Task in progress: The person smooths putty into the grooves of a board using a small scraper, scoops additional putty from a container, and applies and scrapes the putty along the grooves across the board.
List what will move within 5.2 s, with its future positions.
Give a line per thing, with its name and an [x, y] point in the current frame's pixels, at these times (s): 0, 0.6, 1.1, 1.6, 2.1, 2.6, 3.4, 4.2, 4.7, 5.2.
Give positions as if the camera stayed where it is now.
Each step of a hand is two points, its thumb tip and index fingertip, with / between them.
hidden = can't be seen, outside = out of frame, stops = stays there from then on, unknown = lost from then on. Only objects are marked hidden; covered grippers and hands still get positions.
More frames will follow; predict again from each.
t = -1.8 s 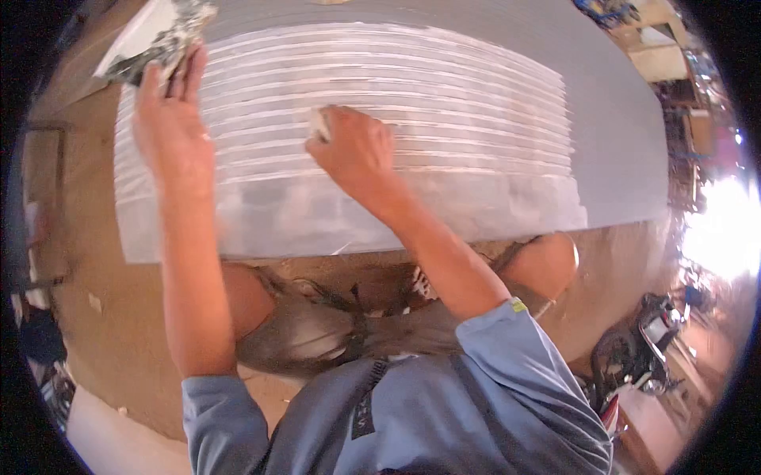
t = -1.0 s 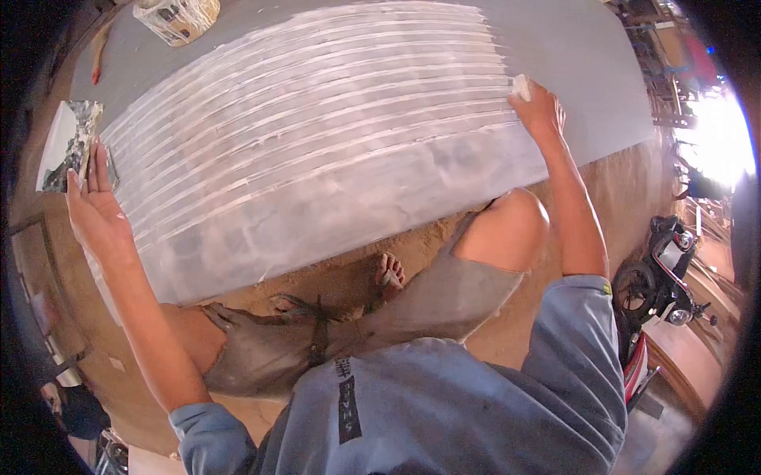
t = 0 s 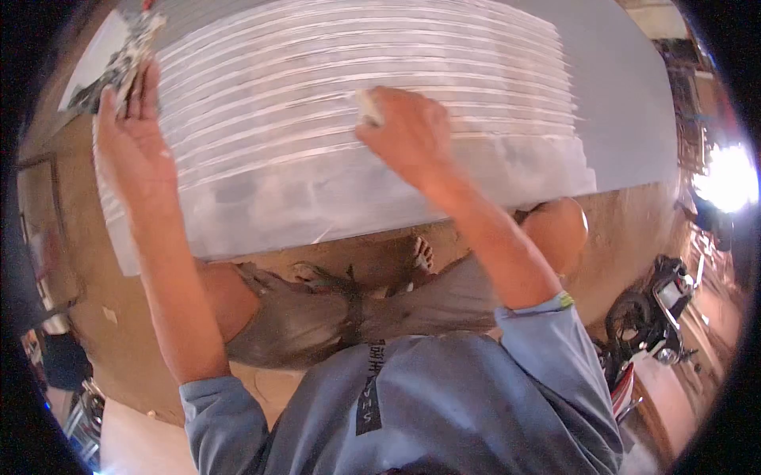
large putty-stained metal scraper: [113, 62] [126, 44] [121, 51] [126, 52] [142, 42] [175, 22] [246, 42] [233, 55] [174, 59] [195, 25]
small putty-stained metal scraper: hidden hidden hidden hidden hidden hidden [73, 207] [175, 197] [289, 162] hidden
small beige putty spreader: [369, 108] [580, 116] [412, 130] [404, 118] [569, 127] [591, 128] [433, 104] [404, 121] [386, 131] [386, 131]
left hand: [110, 89]/[130, 68] [124, 78]/[146, 57] [121, 84]/[140, 61] [123, 83]/[143, 61] [133, 75]/[154, 55] [155, 92]/[178, 58] [177, 122]/[221, 62] [274, 149]/[299, 66] [159, 147]/[198, 80] [167, 103]/[184, 62]
right hand: [364, 120]/[374, 106] [570, 125]/[579, 115] [397, 144]/[414, 139] [398, 136]/[413, 126] [561, 136]/[572, 122] [597, 131]/[593, 130] [426, 112]/[427, 99] [241, 134]/[239, 108] [280, 99]/[285, 82] [391, 102]/[361, 106]

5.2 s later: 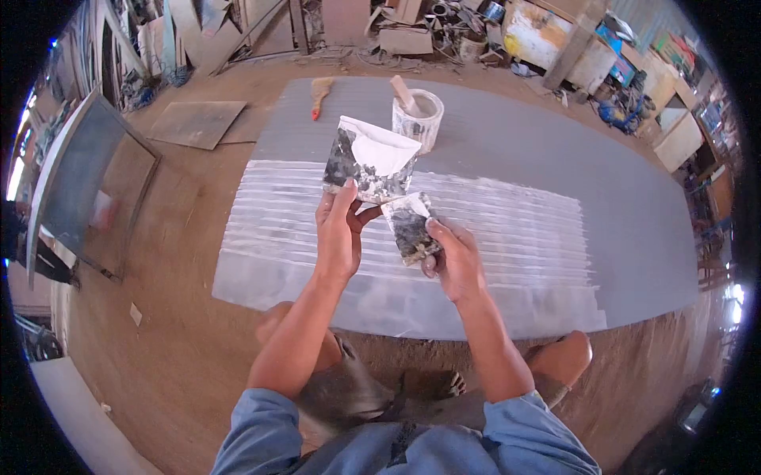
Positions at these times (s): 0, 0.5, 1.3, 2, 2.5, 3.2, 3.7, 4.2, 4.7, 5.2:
large putty-stained metal scraper: [371, 160] [371, 169] [375, 184] [321, 158] [316, 154] [360, 195] [366, 186] [393, 116] [366, 162] [294, 170]
small putty-stained metal scraper: [411, 228] [370, 171] [397, 83] [379, 98] [389, 155] [392, 158] [365, 151] [389, 90] [390, 153] [310, 165]
left hand: [351, 184]/[358, 172] [353, 179]/[365, 172] [362, 182]/[377, 177] [310, 164]/[319, 162] [303, 163]/[314, 157] [347, 189]/[352, 190] [350, 181]/[359, 183] [383, 100]/[396, 104] [359, 168]/[370, 168] [291, 173]/[298, 166]
right hand: [435, 221]/[423, 224] [433, 196]/[428, 208] [427, 93]/[432, 86] [425, 106]/[426, 98] [438, 161]/[442, 159] [420, 155]/[424, 152] [417, 155]/[419, 149] [422, 108]/[414, 97] [396, 181]/[390, 158] [419, 253]/[429, 223]

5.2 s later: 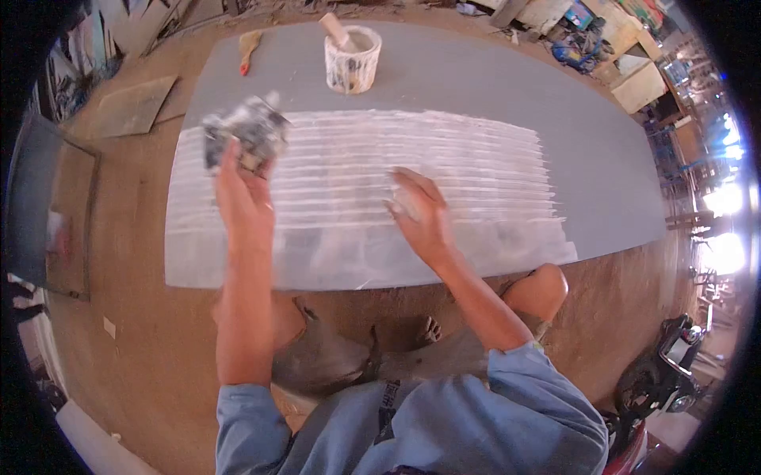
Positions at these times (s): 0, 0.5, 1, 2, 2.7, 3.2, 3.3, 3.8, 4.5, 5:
large putty-stained metal scraper: [235, 137] [155, 159] [118, 195] [178, 166] [244, 160] [268, 270] [283, 261] [290, 251] [276, 255] [281, 258]
small putty-stained metal scraper: [256, 128] [173, 144] [133, 177] [202, 162] [273, 164] [287, 270] [309, 259] [396, 244] [405, 279] [416, 283]
white putty tub: [352, 59] [352, 59] [348, 62] [528, 138] [535, 194] stops
flat wooden stirring stick: [337, 31] [337, 31] [337, 31] [537, 108] [551, 164] stops
left hand: [233, 141]/[240, 131] [154, 162]/[162, 147] [120, 199]/[125, 186] [175, 180]/[186, 162] [236, 171]/[246, 157] [272, 283]/[270, 267] [296, 273]/[289, 256] [287, 270]/[280, 251] [271, 271]/[264, 250] [276, 275]/[268, 254]
right hand: [389, 206]/[396, 172] [337, 171]/[357, 132] [364, 45]/[363, 58] [555, 138]/[554, 144] [437, 225]/[441, 195] [349, 210]/[349, 186] [353, 243]/[357, 210] [412, 256]/[405, 246] [407, 285]/[411, 285] [418, 286]/[427, 288]

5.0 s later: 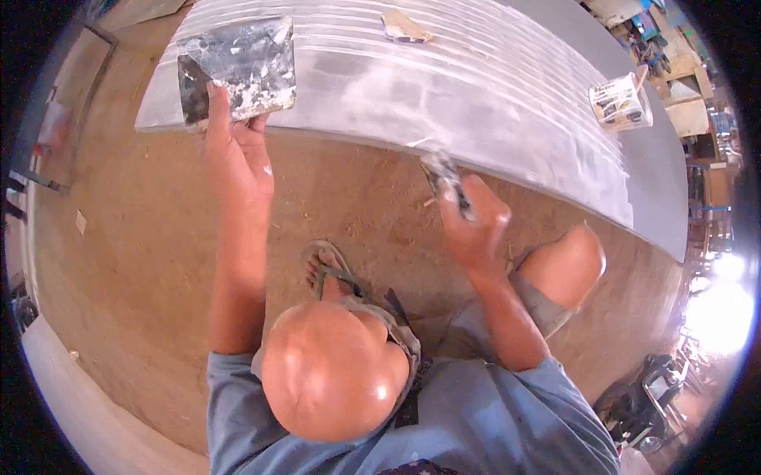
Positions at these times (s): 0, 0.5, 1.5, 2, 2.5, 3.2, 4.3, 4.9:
large putty-stained metal scraper: [238, 71] [243, 73] [513, 123] [604, 181] [679, 273] [689, 269] [472, 215] [522, 207]
small putty-stained metal scraper: [447, 183] [459, 128] [577, 147] [549, 282] [621, 352] hidden [553, 252] [553, 252]
left hand: [216, 88]/[223, 68] [219, 90]/[234, 70] [503, 107]/[506, 97] [596, 174]/[583, 163] [677, 292]/[662, 263] [693, 279]/[682, 260] [434, 228]/[449, 217] [475, 226]/[492, 212]
right hand: [450, 188]/[461, 196] [450, 115]/[463, 131] [569, 121]/[547, 125] [546, 272]/[537, 246] [613, 332]/[615, 315] [696, 348]/[712, 342] [590, 194]/[595, 182] [586, 191]/[591, 157]

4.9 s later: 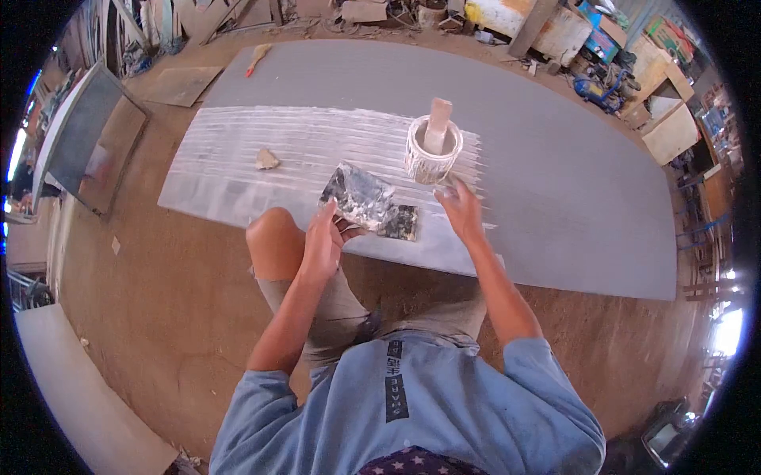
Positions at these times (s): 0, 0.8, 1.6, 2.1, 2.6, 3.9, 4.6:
large putty-stained metal scraper: [358, 196] [357, 195] [452, 215] hidden hidden hidden hidden
left hand: [332, 200]/[349, 201] [339, 214]/[349, 211] [452, 116]/[441, 98] [438, 118]/[430, 111] [433, 115]/[427, 117] [436, 110]/[424, 108] [439, 121]/[429, 116]
right hand: [433, 193]/[447, 176] [415, 216]/[426, 201] [464, 231]/[457, 220] [436, 202]/[431, 192] [434, 204]/[428, 194] [438, 205]/[432, 197] [443, 204]/[438, 198]

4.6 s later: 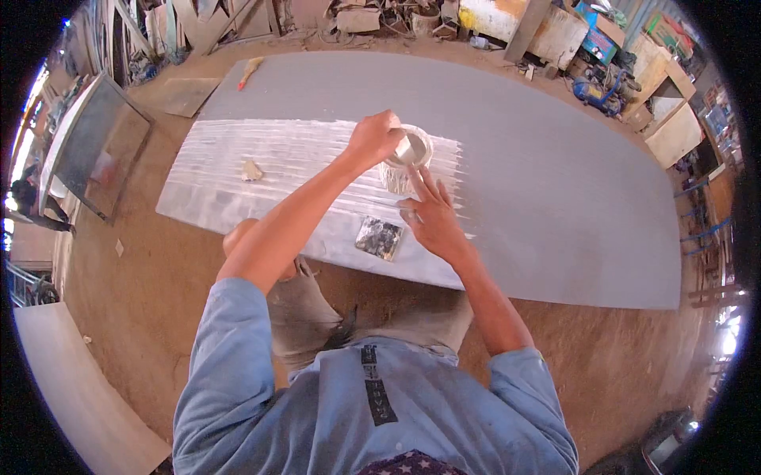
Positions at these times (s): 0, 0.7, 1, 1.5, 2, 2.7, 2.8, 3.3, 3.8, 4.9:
large putty-stained metal scraper: hidden [472, 198] [456, 178] [415, 163] [421, 168] [456, 177] [492, 175] [490, 165] [522, 194] [413, 146]
flat wooden stirring stick: [401, 142] [398, 141] [389, 127] [393, 107] [410, 131] [408, 143] [402, 145] [398, 140] [400, 129] [388, 69]
left hand: [402, 130]/[394, 126] [397, 133]/[389, 131] [382, 113]/[371, 109] [375, 90]/[369, 88] [406, 143]/[406, 123] [408, 151]/[408, 133] [404, 149]/[403, 131] [398, 143]/[397, 127] [403, 133]/[397, 127] [364, 46]/[359, 45]
right hand: [406, 214]/[403, 208] [483, 213]/[477, 208] [470, 185]/[463, 182] [433, 165]/[426, 162] [430, 173]/[422, 165] [471, 188]/[466, 177] [508, 186]/[502, 178] [487, 182]/[484, 166] [521, 208]/[525, 200] [429, 150]/[424, 142]

